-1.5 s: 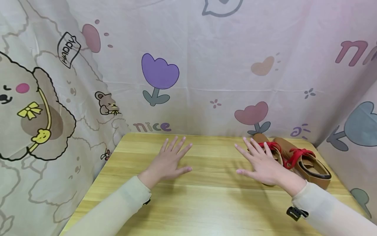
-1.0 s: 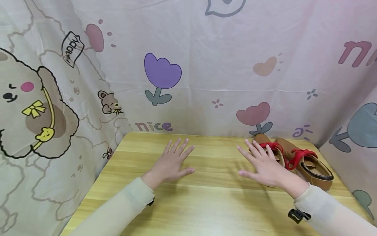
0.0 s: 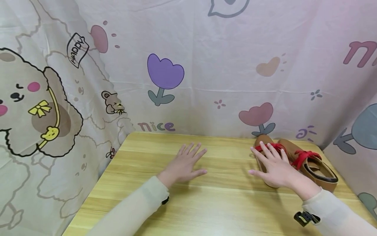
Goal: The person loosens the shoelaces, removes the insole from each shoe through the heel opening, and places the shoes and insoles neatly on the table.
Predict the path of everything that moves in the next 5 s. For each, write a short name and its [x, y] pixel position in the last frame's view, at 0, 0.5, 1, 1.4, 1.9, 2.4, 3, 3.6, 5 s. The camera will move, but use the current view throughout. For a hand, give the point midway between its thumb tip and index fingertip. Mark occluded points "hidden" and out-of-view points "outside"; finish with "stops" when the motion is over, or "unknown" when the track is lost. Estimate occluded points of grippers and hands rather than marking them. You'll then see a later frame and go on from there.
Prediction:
brown leather shoe with red laces: [270, 158] [270, 158] [270, 158] [270, 158] [270, 158] [266, 161] [264, 163] [258, 169] [248, 177]
red shoelace: [272, 147] [272, 147] [272, 147] [272, 147] [272, 147] [256, 146] [255, 148] [248, 155] [237, 166]
left hand: [203, 161] [211, 161] [215, 164] [219, 164] [223, 163] [226, 163] [230, 160] [238, 158] [236, 157]
right hand: [248, 159] [252, 156] [258, 153] [263, 149] [266, 148] [267, 151] [265, 158] [259, 165] [245, 175]

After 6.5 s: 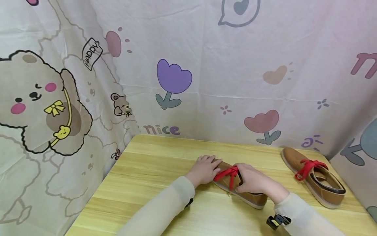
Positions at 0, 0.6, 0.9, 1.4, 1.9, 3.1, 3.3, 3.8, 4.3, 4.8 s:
brown leather shoe with red laces: [237, 183] [228, 184] [226, 183] [226, 183] [225, 182] [218, 184] [215, 184] stops
red shoelace: [230, 174] [222, 175] [220, 175] [221, 175] [221, 175] [213, 177] stops
left hand: [219, 166] [210, 170] [207, 171] [206, 172] [205, 175] [196, 179] stops
right hand: [232, 182] [224, 182] [222, 182] [226, 177] [238, 184] [232, 184] [230, 184] [223, 171] [207, 168] [207, 172]

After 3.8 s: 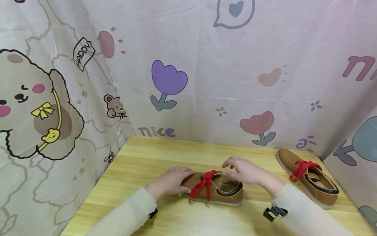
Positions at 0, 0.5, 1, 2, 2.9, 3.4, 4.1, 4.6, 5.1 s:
right hand: [219, 174] [203, 171] [203, 175] [205, 175] [211, 159] [224, 151] [217, 159] [207, 168] [207, 174]

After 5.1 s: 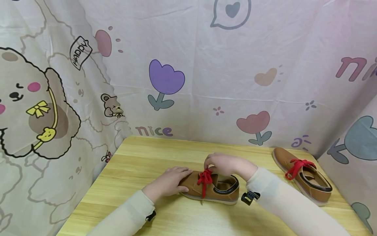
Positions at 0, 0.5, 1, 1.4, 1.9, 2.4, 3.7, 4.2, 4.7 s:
right hand: [204, 172] [207, 168] [217, 160] [227, 151] [227, 155] [218, 166] [201, 186] [203, 181] [210, 165]

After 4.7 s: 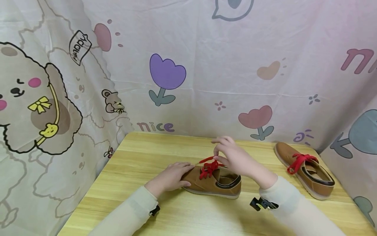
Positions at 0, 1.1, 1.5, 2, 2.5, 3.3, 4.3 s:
red shoelace: [209, 168] [210, 167] [210, 167] [210, 167] [208, 169] [207, 169] [216, 161]
right hand: [212, 159] [242, 135] [228, 146] [216, 157] [208, 166] [207, 164] [234, 126]

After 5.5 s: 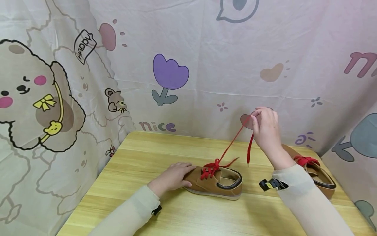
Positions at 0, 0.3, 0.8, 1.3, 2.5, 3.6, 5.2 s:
red shoelace: [219, 162] [211, 168] [211, 168] [211, 168] [208, 170] [216, 163] [214, 165]
right hand: [251, 116] [245, 124] [229, 142] [218, 156] [210, 171] [221, 144] [227, 146]

